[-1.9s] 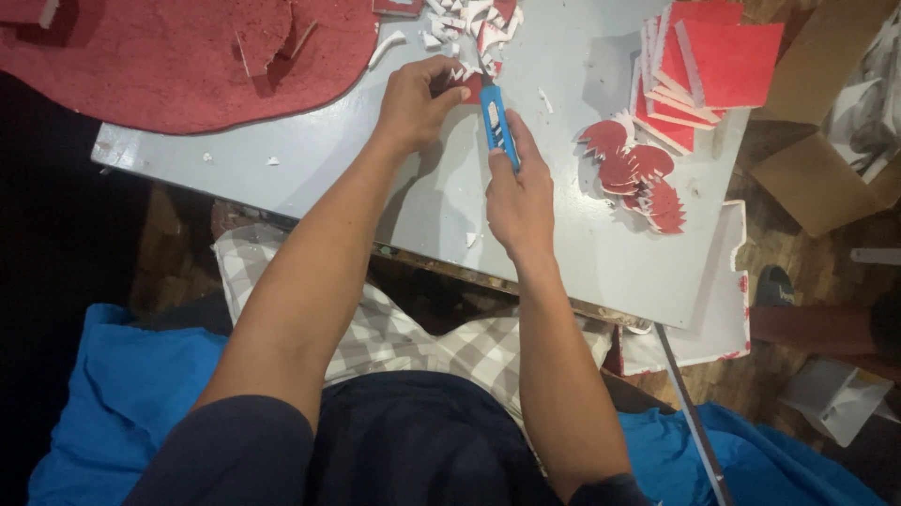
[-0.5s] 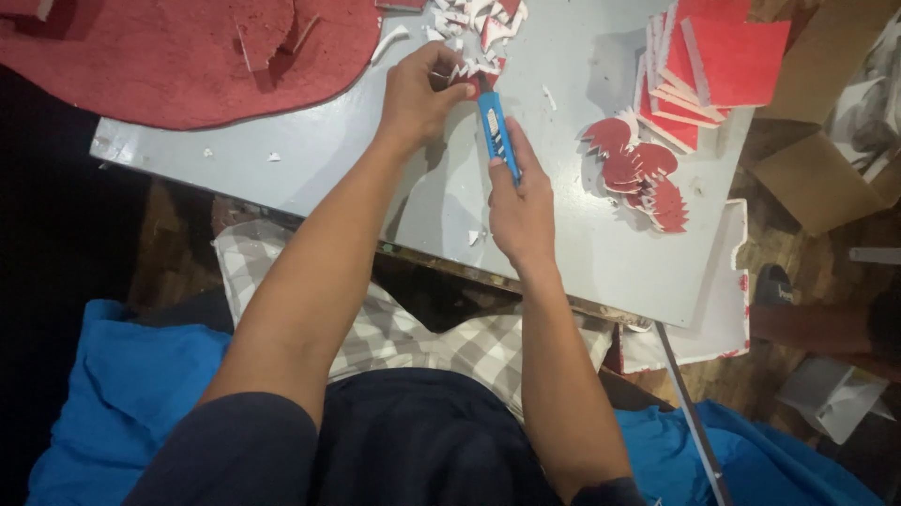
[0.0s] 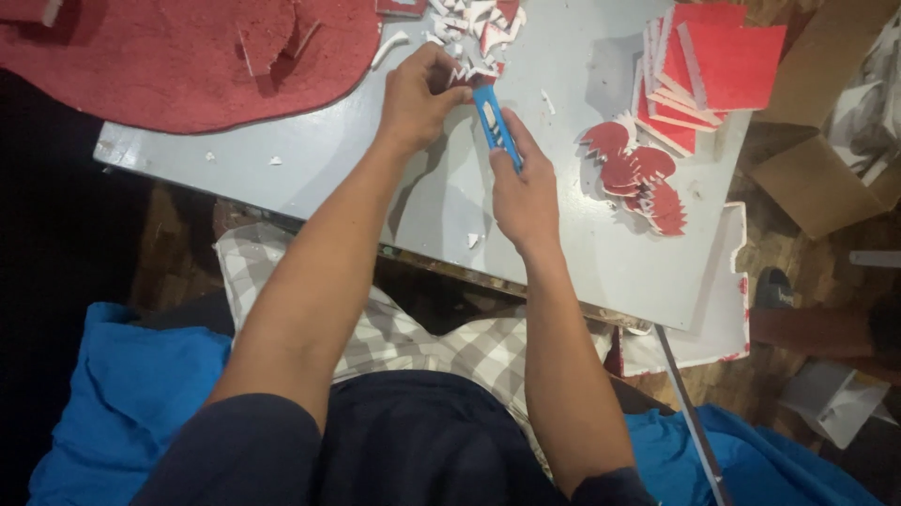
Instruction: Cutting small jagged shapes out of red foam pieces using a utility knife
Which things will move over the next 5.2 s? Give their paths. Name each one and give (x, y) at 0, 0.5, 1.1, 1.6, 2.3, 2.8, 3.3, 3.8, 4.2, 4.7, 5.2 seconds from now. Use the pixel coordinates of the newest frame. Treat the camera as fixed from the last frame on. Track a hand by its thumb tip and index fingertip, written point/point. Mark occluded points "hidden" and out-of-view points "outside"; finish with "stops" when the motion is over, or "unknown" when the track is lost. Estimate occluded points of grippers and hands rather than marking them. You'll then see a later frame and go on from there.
blue utility knife: (493, 118) (534, 128) (516, 141) (510, 140) (497, 138) (496, 139) (497, 138) (500, 127) (502, 126) (520, 155) (536, 140)
left hand: (469, 94)/(456, 79) (466, 83)/(463, 48) (461, 61)/(462, 55) (472, 83)/(469, 76) (475, 72)/(471, 83) (478, 80)/(471, 85) (479, 93)/(472, 90) (486, 101)/(473, 90) (474, 105)/(475, 88) (475, 104)/(473, 84) (482, 106)/(475, 88)
right hand: (502, 153)/(501, 108) (530, 164)/(543, 132) (516, 185)/(529, 150) (509, 186)/(522, 149) (501, 186)/(510, 150) (498, 185)/(509, 149) (499, 185)/(511, 149) (502, 173)/(513, 129) (508, 170)/(516, 134) (525, 201)/(533, 157) (532, 185)/(546, 155)

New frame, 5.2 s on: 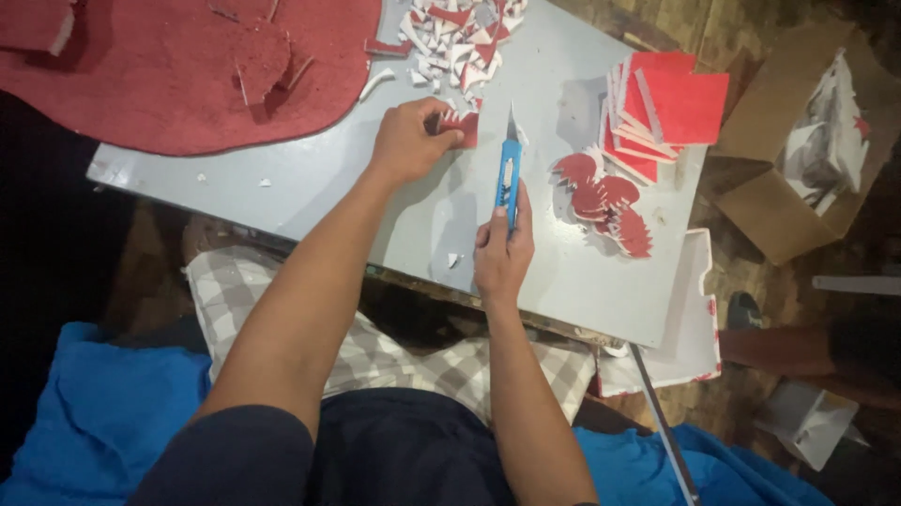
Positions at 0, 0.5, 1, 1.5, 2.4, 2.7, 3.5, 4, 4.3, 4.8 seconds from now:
blue utility knife: (508, 169) (508, 170) (500, 170) (498, 171) (494, 174) (491, 175) (485, 177) (484, 174) stops
right hand: (505, 210)/(518, 182) (502, 212)/(516, 183) (496, 212)/(510, 183) (495, 214)/(508, 184) (490, 216)/(506, 182) (489, 217)/(506, 184) (484, 214)/(498, 181) (483, 213)/(497, 180) (487, 198)/(497, 164) (488, 203)/(498, 171)

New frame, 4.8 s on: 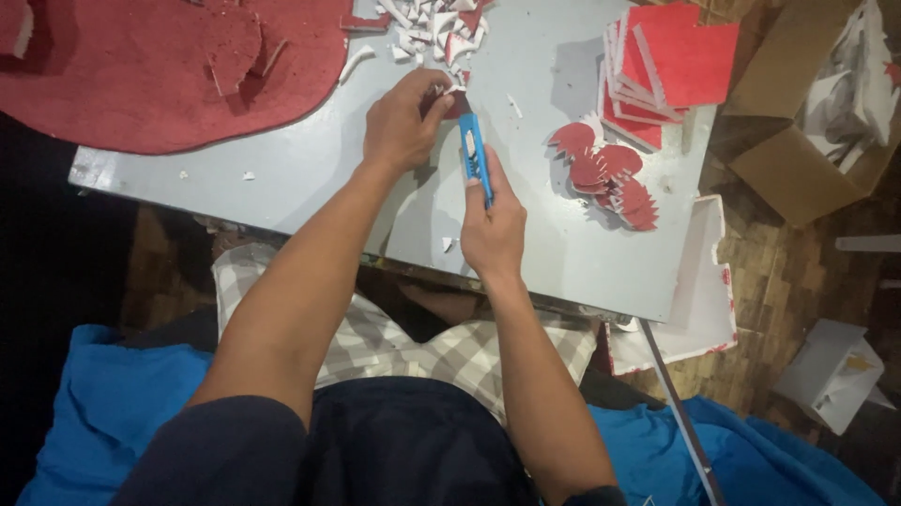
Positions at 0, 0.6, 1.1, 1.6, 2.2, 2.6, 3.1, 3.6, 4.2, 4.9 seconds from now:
blue utility knife: (473, 145) (473, 145) (472, 134) (470, 132) (474, 140) (502, 151) (475, 154) stops
left hand: (447, 99)/(448, 89) (444, 100)/(446, 92) (453, 106)/(439, 101) (449, 109)/(437, 107) (448, 106)/(431, 113) (446, 107)/(442, 83) (447, 110)/(440, 99) stops
right hand: (477, 182)/(488, 147) (482, 181)/(486, 145) (478, 167)/(480, 131) (480, 161)/(477, 128) (486, 167)/(484, 134) (497, 186)/(514, 158) (473, 198)/(488, 164) stops

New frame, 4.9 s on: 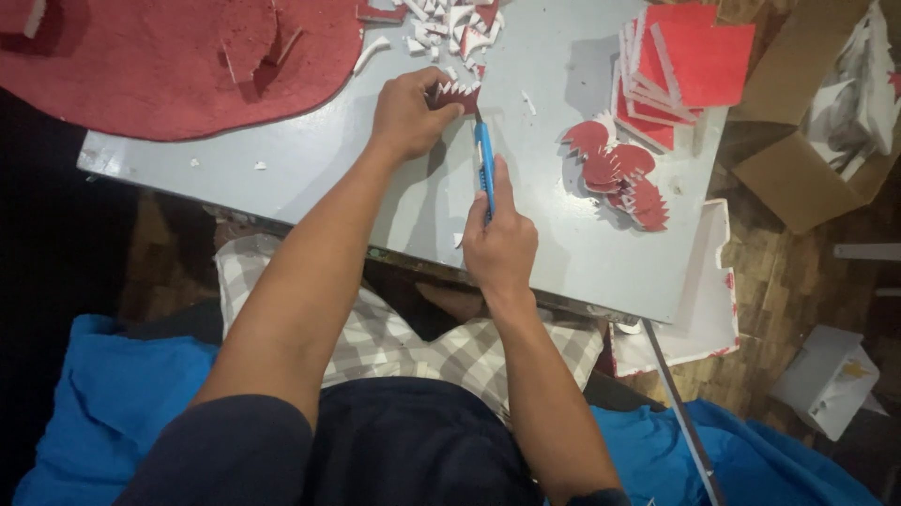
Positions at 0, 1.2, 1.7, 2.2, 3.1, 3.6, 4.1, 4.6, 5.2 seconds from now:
blue utility knife: (484, 153) (508, 152) (497, 140) (491, 131) (517, 145) (489, 146) (481, 150) (483, 149) (482, 128)
left hand: (459, 106)/(454, 99) (460, 104)/(444, 102) (460, 104)/(449, 99) (461, 106)/(451, 101) (456, 102)/(454, 73) (455, 96)/(452, 80) (452, 97)/(451, 79) (456, 102)/(452, 79) (454, 105)/(452, 88)
right hand: (482, 197)/(498, 159) (514, 189)/(522, 155) (502, 169)/(509, 135) (500, 155)/(496, 121) (512, 177)/(529, 146) (484, 193)/(501, 151) (479, 193)/(491, 152) (481, 193)/(493, 150) (478, 165)/(488, 122)

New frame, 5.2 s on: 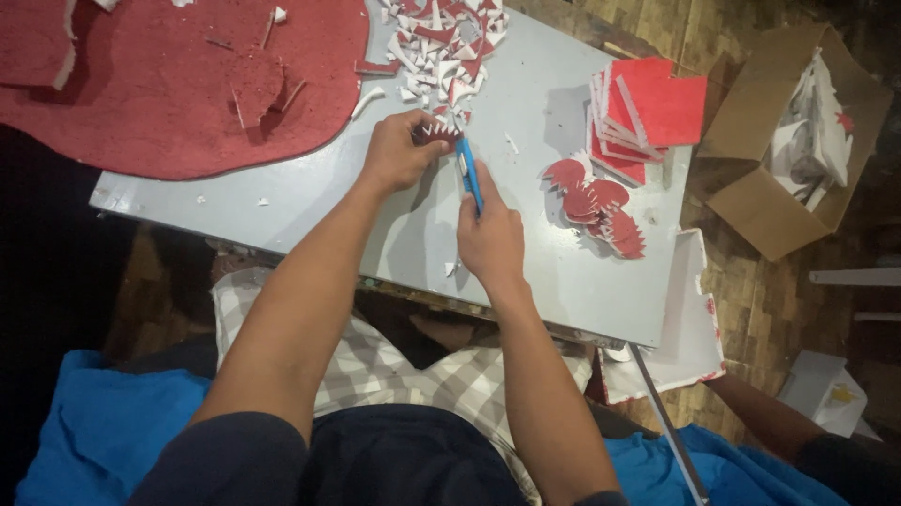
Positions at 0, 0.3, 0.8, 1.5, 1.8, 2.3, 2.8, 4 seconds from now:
right hand: (467, 200)/(475, 161) (468, 209)/(477, 172) (464, 200)/(474, 163) (460, 206)/(471, 171) (451, 211)/(464, 175) (461, 207)/(470, 169) (458, 218)/(470, 179) (456, 218)/(467, 181)

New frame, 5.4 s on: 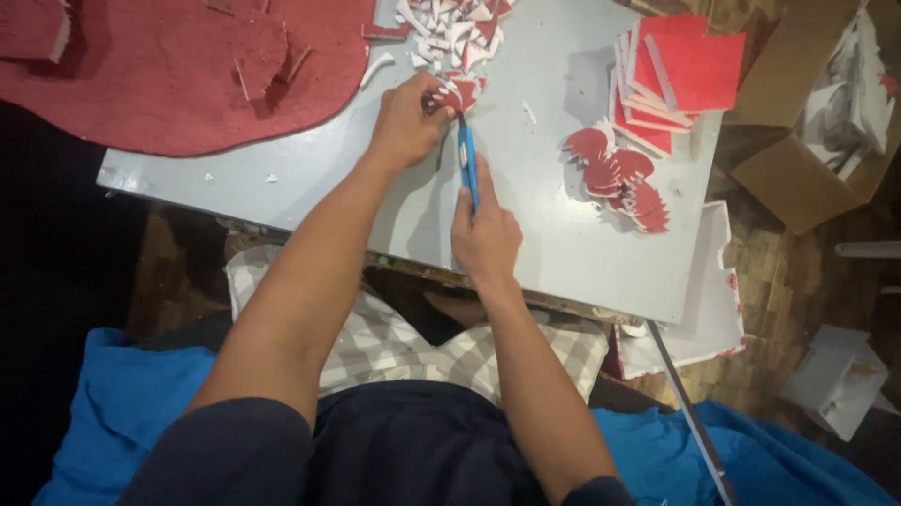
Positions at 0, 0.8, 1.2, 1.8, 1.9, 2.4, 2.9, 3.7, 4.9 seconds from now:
blue utility knife: (467, 155) (500, 152) (533, 152) (538, 149) (538, 151) (522, 146) (490, 165) (459, 161) (459, 162)
small jagged red foam piece: (449, 97) (437, 92) (443, 100) (443, 124) (457, 136) (439, 110) (434, 112) (428, 119) (430, 121)
curved white and red foam offcut: hidden (471, 120) (471, 120) (471, 120) (468, 118) (480, 71) stops
left hand: (451, 109)/(442, 104) (440, 90)/(445, 72) (455, 93)/(443, 85) (469, 120)/(466, 134) (486, 140)/(477, 142) (453, 118)/(448, 101) (444, 118)/(439, 89) (440, 112)/(445, 111) (441, 115)/(446, 114)
right hand: (466, 194)/(479, 155) (495, 191)/(513, 157) (517, 193)/(539, 164) (522, 192)/(543, 162) (522, 194)/(544, 164) (512, 190)/(530, 163) (490, 205)/(503, 169) (462, 201)/(468, 168) (463, 201)/(469, 167)

